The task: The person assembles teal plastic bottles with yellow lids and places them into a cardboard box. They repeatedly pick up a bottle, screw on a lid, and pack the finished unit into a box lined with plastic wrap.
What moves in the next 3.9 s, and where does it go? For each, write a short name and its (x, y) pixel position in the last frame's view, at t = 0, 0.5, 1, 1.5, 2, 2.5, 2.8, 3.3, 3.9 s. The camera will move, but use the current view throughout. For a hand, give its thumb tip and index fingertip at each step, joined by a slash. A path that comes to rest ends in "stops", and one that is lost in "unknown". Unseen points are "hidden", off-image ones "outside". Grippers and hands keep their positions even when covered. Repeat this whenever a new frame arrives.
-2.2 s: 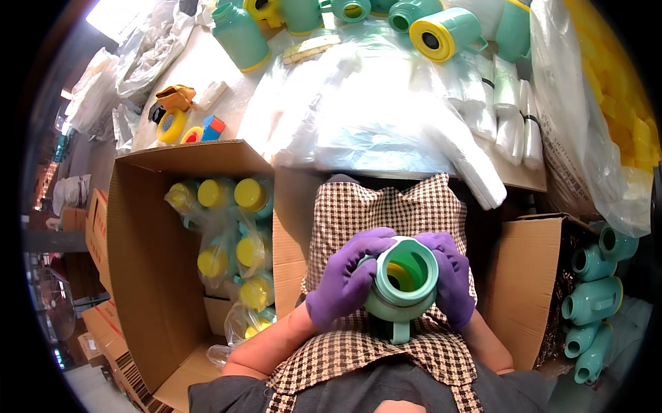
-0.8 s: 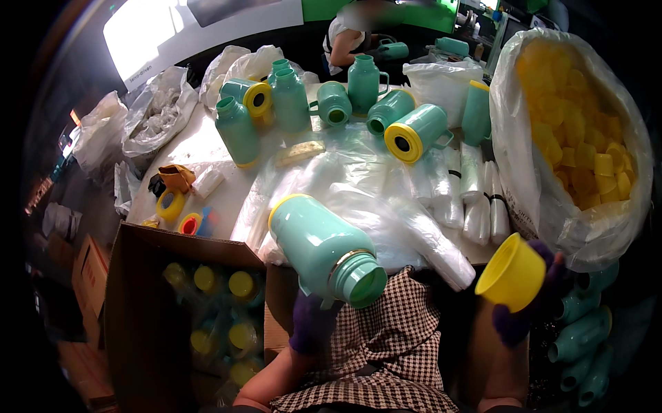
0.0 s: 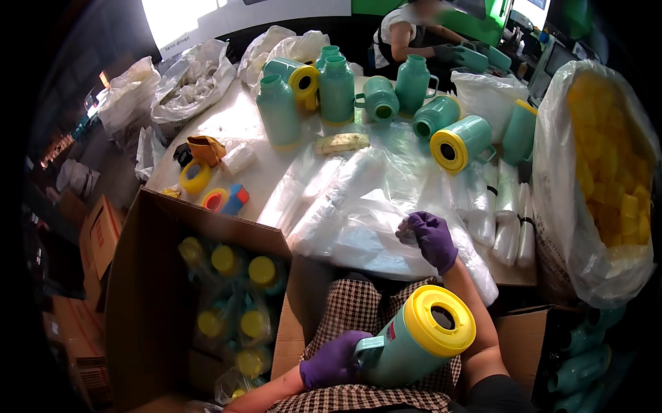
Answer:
teal bottle with yellow base: (416, 339) (412, 331) (412, 331) (412, 331) (436, 327) (250, 269) (169, 326) hidden hidden
teal bottle with yellow base: (462, 142) (462, 142) (462, 142) (462, 142) (462, 142) (462, 142) (462, 142) (479, 149) (377, 330)
clear plastic bag: (388, 229) (358, 249) (407, 200) (398, 253) (461, 293) (245, 252) (166, 331) hidden hidden
left hand: (369, 367)/(374, 339) (334, 244)/(356, 236) (397, 248)/(396, 238) (345, 252)/(355, 252) (397, 364)/(403, 331) (212, 338)/(205, 318) (166, 326)/(162, 317) (201, 287)/(197, 281) (367, 270)/(375, 251)
right hand: (412, 216)/(403, 221) (418, 246)/(415, 240) (406, 258)/(427, 213) (454, 265)/(457, 254) (438, 383)/(437, 378) (335, 397)/(310, 385) (439, 234)/(455, 209) (479, 166)/(498, 154) (530, 370)/(533, 369)

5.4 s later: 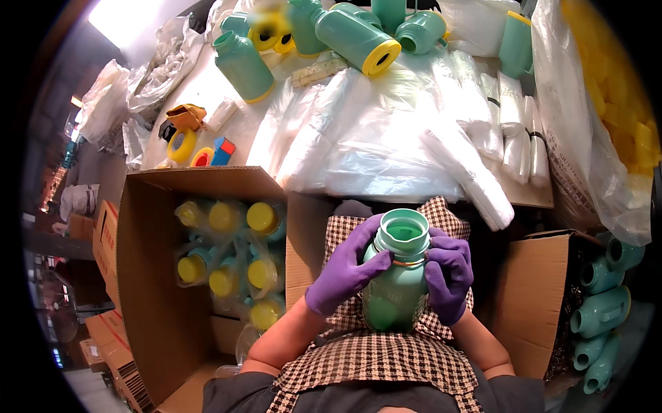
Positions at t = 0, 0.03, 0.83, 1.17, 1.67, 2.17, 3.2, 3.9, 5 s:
teal bottle with yellow base: (397, 277) (397, 276) (417, 308) (414, 307) (434, 292) (412, 265) (358, 195) (374, 260) (219, 259)
yellow cup lid: hidden hidden hidden hidden hidden hidden (511, 239) (277, 296) (347, 264)
thin metal ring: (403, 260) (403, 260) (409, 306) (410, 299) (418, 263) (410, 243) (397, 211) hidden (303, 255)
left hand: (393, 257)/(388, 217) (392, 256)/(388, 218) (400, 317)/(405, 264) (404, 306)/(402, 255) (360, 273)/(380, 188) (384, 293)/(383, 231) (349, 242)/(343, 203) (336, 274)/(347, 236) (257, 289)/(224, 279)
right hand: (426, 264)/(428, 257) (426, 264)/(427, 257) (439, 283)/(423, 258) (439, 271)/(425, 257) (459, 292)/(434, 259) (609, 120)/(615, 113) (515, 242)/(558, 230) (385, 135)/(387, 128) (321, 325)/(352, 259)

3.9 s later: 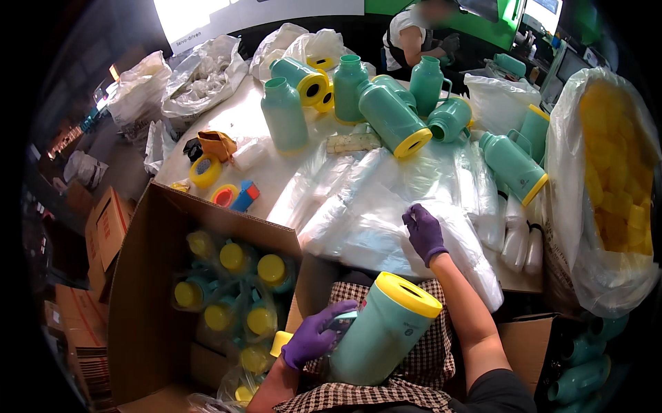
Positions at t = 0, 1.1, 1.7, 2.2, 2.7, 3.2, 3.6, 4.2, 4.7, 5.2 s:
teal bottle with yellow base: (385, 330) (247, 302) (420, 353) (421, 341) (421, 341) (410, 318) (182, 349) hidden hidden hidden
teal bottle with yellow base: (513, 167) (513, 167) (513, 167) (513, 167) (513, 167) (513, 167) (513, 167) (504, 167) (372, 334) (406, 340)
yellow cup lid: (281, 344) (365, 331) hidden hidden hidden (355, 382) (168, 392) hidden hidden hidden
clear plastic bag: hidden hidden hidden (391, 235) (448, 328) (413, 315) (182, 349) hidden hidden hidden
left hand: (342, 335)/(358, 305) (267, 334)/(234, 316) (371, 366)/(387, 345) (367, 273)/(370, 260) (375, 344)/(385, 323) (359, 343)/(359, 321) (192, 355)/(186, 350) (239, 331)/(228, 305) (385, 284)/(382, 275) (423, 315)/(428, 299)
right hand: (407, 218)/(409, 212) (326, 378)/(370, 328) (437, 272)/(449, 249) (387, 263)/(388, 256) (433, 387)/(431, 381) (376, 399)/(362, 399) (464, 271)/(468, 256) (538, 182)/(540, 183) (501, 381)/(496, 376) (544, 356)/(542, 359)

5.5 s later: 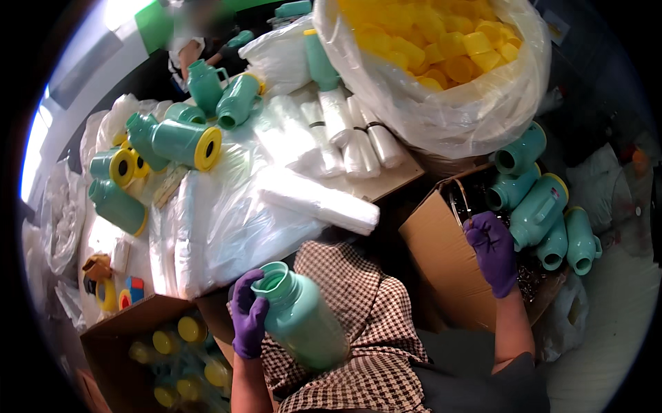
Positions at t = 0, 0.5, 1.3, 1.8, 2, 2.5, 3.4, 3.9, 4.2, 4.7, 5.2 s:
teal bottle with yellow base: (301, 318) (278, 335) (291, 334) (299, 353) (294, 369) (291, 367) (276, 311) (295, 325) (299, 315) (293, 308) (283, 309)
thin metal ring: (455, 204) (289, 307) (301, 338) (306, 353) (301, 352) (312, 370) (266, 294) (307, 316) (298, 274) (286, 267) (277, 275)
left hand: (266, 298)/(261, 272) (287, 317)/(267, 274) (264, 332)/(267, 308) (270, 341)/(277, 329) (285, 366)/(285, 342) (300, 384)/(307, 371) (244, 296)/(259, 268) (281, 326)/(276, 301) (291, 297)/(274, 278) (277, 287)/(261, 269) (276, 290)/(261, 275)
right hand: (462, 237)/(467, 236) (308, 315)/(310, 308) (306, 304)/(289, 296) (301, 313)/(293, 317) (324, 349)/(306, 347) (346, 371)/(320, 370) (293, 313)/(277, 289) (345, 342)/(330, 306) (333, 288)/(318, 260) (316, 280)/(303, 257) (298, 311)/(286, 270)

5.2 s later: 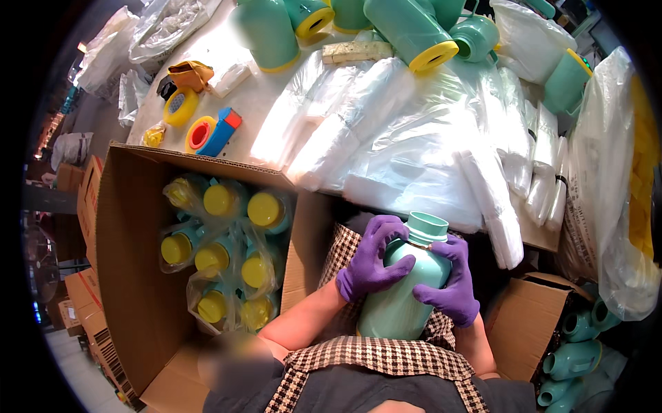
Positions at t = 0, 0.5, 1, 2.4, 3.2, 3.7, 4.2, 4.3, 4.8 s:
teal bottle with yellow base: (405, 284) (436, 263) (384, 282) (412, 276) (432, 293) (441, 296) (486, 307) (428, 223) (166, 304)
yellow cup lid: hidden hidden hidden hidden hidden hidden (392, 356) (375, 333) (153, 325)
clear plastic bag: hidden hidden hidden hidden (420, 161) (468, 268) (488, 327) (417, 235) (166, 304)
thin metal ring: (423, 245) (435, 279) (322, 319) hidden hidden hidden hidden hidden hidden
left hand: (410, 259)/(408, 232) (344, 254)/(397, 192) (322, 272)/(333, 242) (359, 311)/(355, 276) (398, 227)/(398, 203) (394, 299)/(395, 259) (424, 326)/(435, 300) (349, 301)/(347, 282) (178, 301)/(173, 293)
right hand: (414, 293)/(434, 247) (411, 320)/(446, 300) (626, 186)/(636, 183) (447, 293)/(451, 286) (408, 201)/(406, 196) (465, 309)/(466, 297) (424, 371)/(413, 373) (390, 374)/(385, 378) (437, 185)/(445, 160)

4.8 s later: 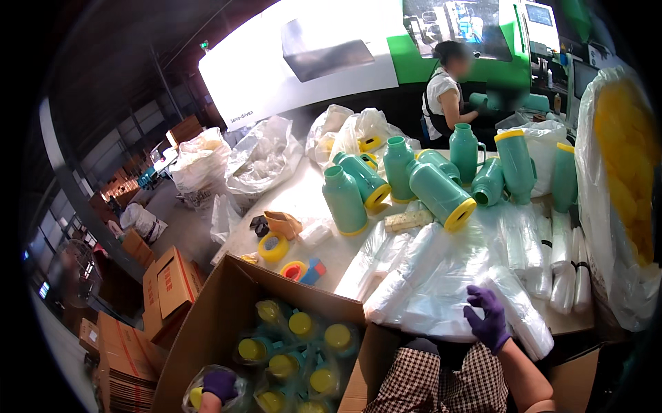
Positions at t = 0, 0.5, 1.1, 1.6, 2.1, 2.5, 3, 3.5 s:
teal bottle with yellow base: (219, 389) (237, 383) hidden hidden hidden hidden hidden hidden
teal bottle with yellow base: (442, 194) (431, 199) (461, 396) (460, 388) (460, 397) (456, 401) (459, 396) (446, 399)
clear plastic bag: (219, 389) (233, 383) hidden hidden hidden hidden hidden hidden
thin metal ring: hidden hidden hidden hidden (567, 351) (465, 365) (453, 391) (437, 394)
left hand: (232, 391)/(229, 385) (269, 377)/(262, 369) (434, 350)/(441, 323) (452, 341)/(458, 338) (439, 359)/(453, 355) (449, 384)/(459, 348) (454, 395)/(453, 355) (418, 387)/(425, 361)
right hand: (463, 310)/(466, 291) (452, 223)/(432, 200) outside (582, 385)/(584, 386) (589, 355)/(583, 343) (484, 368)/(481, 351) (481, 379)/(475, 367) (453, 400)/(464, 382)

